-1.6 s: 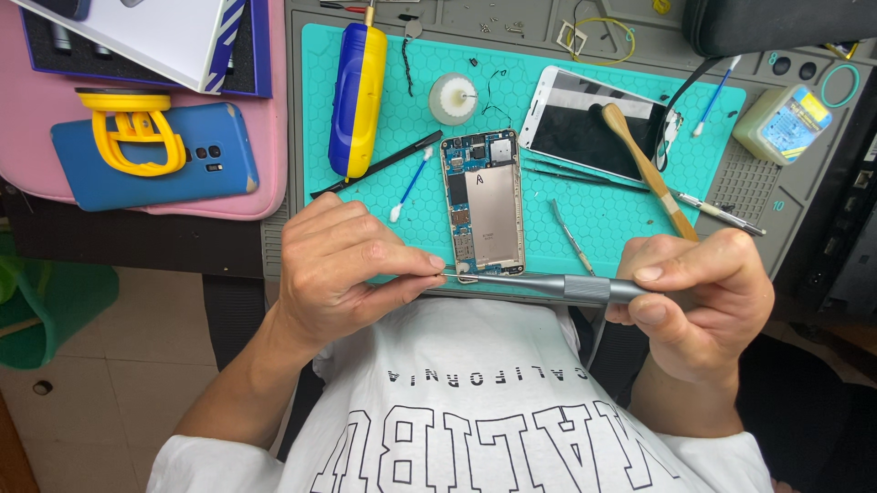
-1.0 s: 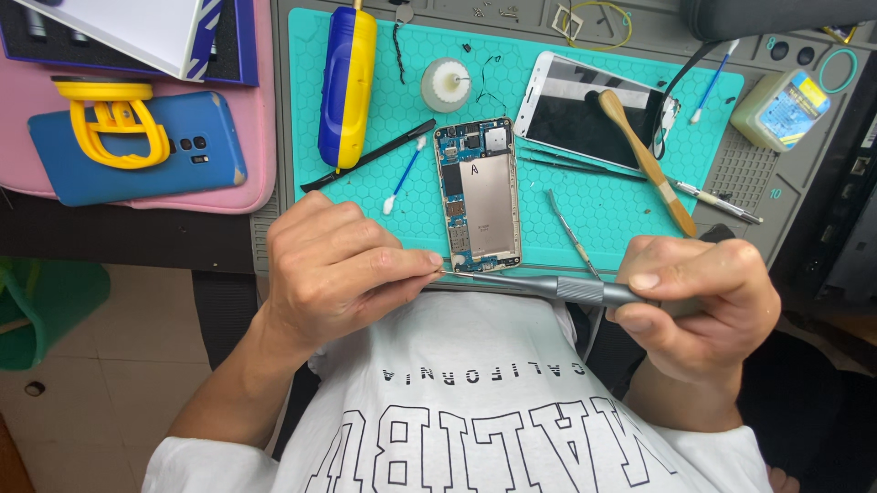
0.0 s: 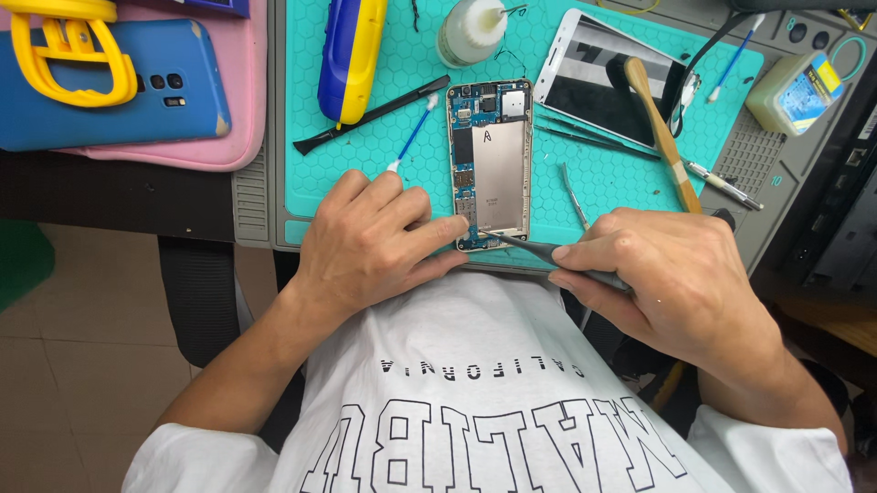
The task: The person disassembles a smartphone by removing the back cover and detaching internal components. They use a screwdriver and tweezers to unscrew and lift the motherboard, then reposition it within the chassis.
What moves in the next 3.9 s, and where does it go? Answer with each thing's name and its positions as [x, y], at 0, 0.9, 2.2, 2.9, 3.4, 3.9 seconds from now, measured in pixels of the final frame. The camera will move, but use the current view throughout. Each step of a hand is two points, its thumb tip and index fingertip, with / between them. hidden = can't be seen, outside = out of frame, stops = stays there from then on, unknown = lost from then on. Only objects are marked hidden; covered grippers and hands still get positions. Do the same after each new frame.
gray metal precision screwdriver: [569, 257] [527, 262] [518, 264] [493, 263] [507, 259] [543, 272]
right hand: [559, 270]/[571, 256] [507, 280]/[574, 277] [475, 291]/[587, 286] [545, 273]/[544, 305] [559, 282]/[509, 271] [516, 287]/[595, 281]

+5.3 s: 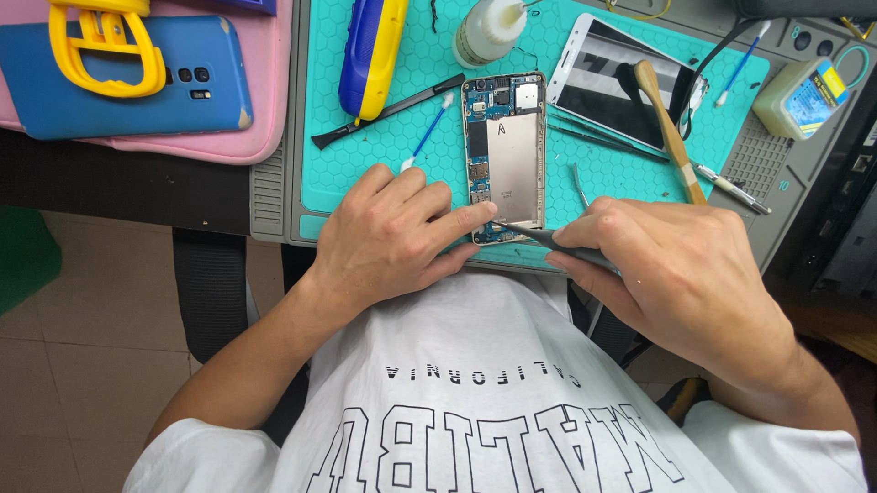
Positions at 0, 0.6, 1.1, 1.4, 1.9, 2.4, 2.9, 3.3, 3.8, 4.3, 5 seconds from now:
gray metal precision screwdriver: [569, 246] [528, 249] [540, 249] [555, 250] [571, 241] [602, 239] [602, 236] [603, 238] [597, 232] [586, 230] [574, 223]
blue phone motherboard: [477, 142] [477, 142] [477, 142] [477, 142] [477, 142] [477, 142] [461, 145] [456, 150] [451, 158] [457, 154] [463, 150]
phone chassis marked A: [507, 159] [507, 159] [507, 159] [507, 159] [507, 159] [501, 161] [491, 153] stops
left hand: [477, 232]/[482, 206] [478, 234]/[483, 206] [478, 236]/[483, 206] [478, 238]/[482, 208] [479, 237]/[484, 207] [466, 230]/[462, 221] [466, 251]/[467, 212] [460, 248]/[447, 219] [465, 239]/[444, 222] [467, 235]/[438, 222] [468, 237]/[428, 233]
right hand: [555, 255]/[570, 238] [485, 270]/[595, 275] [492, 269]/[607, 272] [516, 259]/[617, 260] [538, 245]/[611, 241] [575, 239]/[626, 225] [575, 236]/[623, 221] [582, 239]/[622, 228] [578, 235]/[611, 224] [565, 232]/[600, 223] [554, 227]/[586, 216]

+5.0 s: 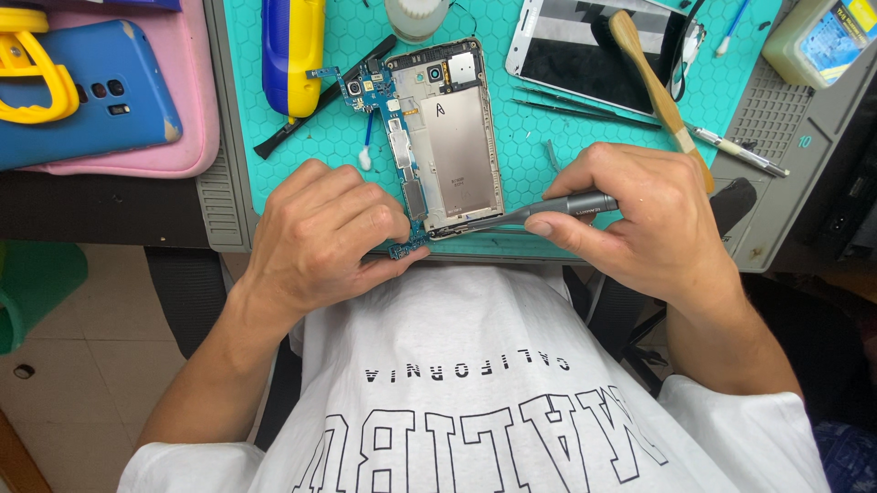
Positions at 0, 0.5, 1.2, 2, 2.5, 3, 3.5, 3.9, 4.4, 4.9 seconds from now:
gray metal precision screwdriver: [551, 210] [578, 204] [592, 202] [663, 221] [529, 225] [517, 247] [504, 254] [510, 250] [502, 246] [522, 240]
blue phone motherboard: [400, 148] [404, 154] [415, 147] [425, 136] [423, 138] [435, 147] [435, 148] [433, 142] stops
phone chassis marked A: [445, 138] [445, 138] [445, 138] [445, 138] [445, 138] [463, 143] [467, 157] stops
left hand: [435, 233]/[389, 234] [422, 265]/[397, 238] [451, 243]/[431, 258] [468, 224]/[466, 218] [448, 236]/[404, 217] [448, 230]/[415, 222] [450, 245]/[418, 241] [455, 250]/[418, 231] [461, 238]/[422, 205] [465, 244]/[426, 189]
right hand: [528, 216]/[564, 200] [558, 209]/[586, 190] [572, 207]/[595, 193] [675, 194]/[696, 196] [484, 241]/[500, 201] [477, 241]/[512, 233] [460, 251]/[490, 239] [457, 251]/[486, 236] [460, 239]/[478, 228] [484, 230]/[502, 225]

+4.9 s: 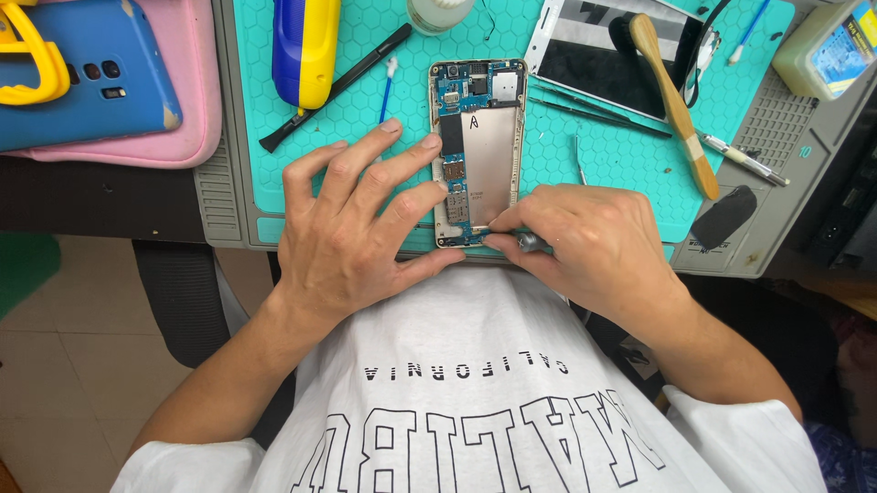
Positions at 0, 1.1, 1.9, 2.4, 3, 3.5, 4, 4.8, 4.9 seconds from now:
gray metal precision screwdriver: [529, 242] [513, 242] [514, 244] [511, 247] [511, 244] [513, 242] [545, 270] [573, 303] [578, 300]
blue phone motherboard: [451, 138] [446, 137] [447, 136] [446, 137] [447, 136] [448, 137] [469, 151] [508, 166] [495, 166]
left hand: [475, 246]/[437, 188] [478, 241]/[465, 187] [478, 240]/[462, 189] [477, 240]/[461, 189] [479, 242]/[465, 183] [481, 250]/[468, 179] [468, 227]/[492, 237] [489, 233]/[523, 238] [487, 228]/[511, 226]
right hand: [490, 231]/[509, 226] [487, 237]/[500, 232] [484, 242]/[491, 229] [485, 241]/[492, 236] [484, 246]/[491, 238] [481, 255]/[492, 235] [497, 285]/[514, 271] [514, 312]/[540, 302] [517, 311]/[541, 301]

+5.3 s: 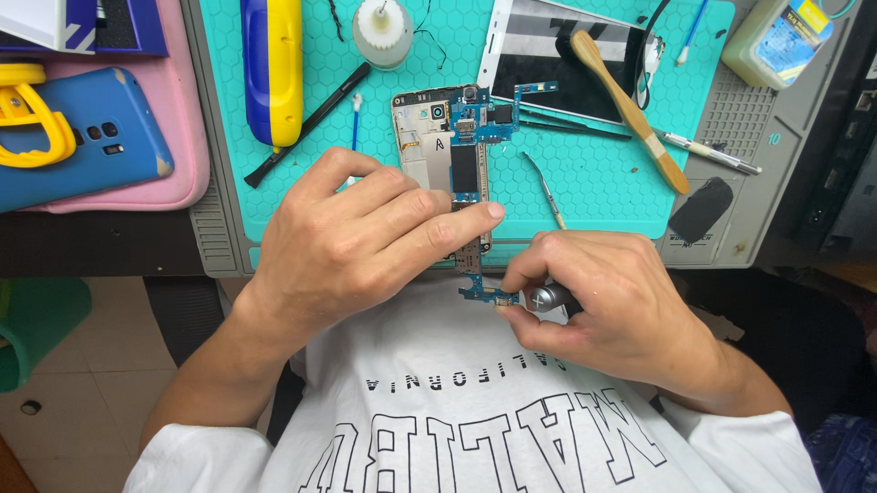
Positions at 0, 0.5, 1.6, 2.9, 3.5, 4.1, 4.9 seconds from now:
gray metal precision screwdriver: [547, 297] [543, 338] [531, 273] [539, 300] [617, 370] [607, 375] [586, 316]
blue phone motherboard: [465, 174] [447, 190] [474, 213] [472, 275] [512, 315] [516, 306] [484, 275]
left hand: [469, 199]/[489, 206] [470, 187]/[463, 218] [439, 210]/[428, 214] [429, 274]/[395, 214] [403, 358]/[389, 349] [410, 363]/[456, 335] [422, 349]/[445, 315]
right hand: [505, 299]/[523, 291] [492, 297]/[494, 306] [480, 285]/[493, 284] [479, 318]/[510, 297] [516, 345]/[534, 317] [536, 315]/[533, 318] [507, 321]/[499, 327]

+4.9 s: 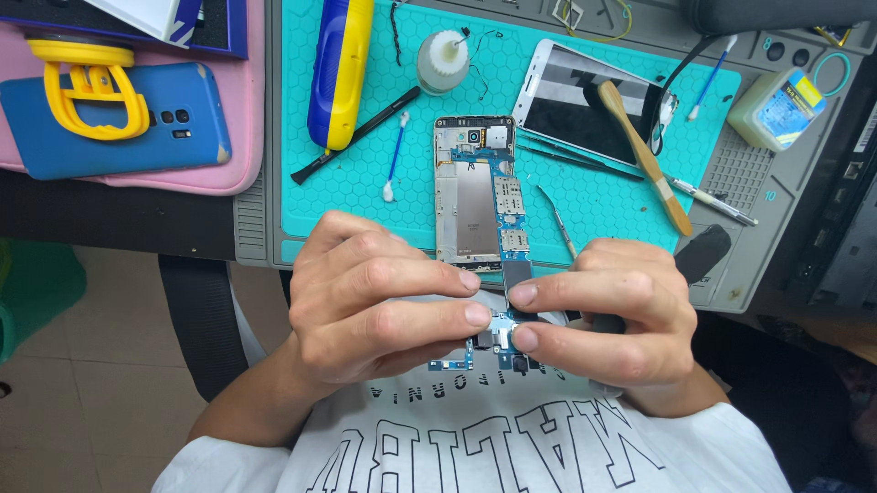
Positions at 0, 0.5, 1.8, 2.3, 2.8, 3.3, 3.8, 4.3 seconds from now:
gray metal precision screwdriver: [603, 325] [590, 373] [573, 382] [586, 347] [578, 324] [582, 302] [581, 296] [592, 268]
blue phone motherboard: [517, 278] [505, 289] [496, 289] [492, 272] [480, 266] [490, 258] [490, 278] [497, 274]
left hand: [461, 334]/[481, 308] [458, 338]/[479, 308] [435, 325]/[451, 317] [439, 289]/[455, 301] [465, 268]/[458, 256] [470, 259]/[468, 243] [469, 277]/[465, 259] [476, 264]/[466, 252]
right hand: [529, 324]/[523, 328] [540, 345]/[522, 329] [518, 328]/[499, 328] [497, 321]/[484, 302] [508, 284]/[498, 272] [510, 248]/[511, 260] [512, 270]/[510, 272] [523, 259]/[525, 256]

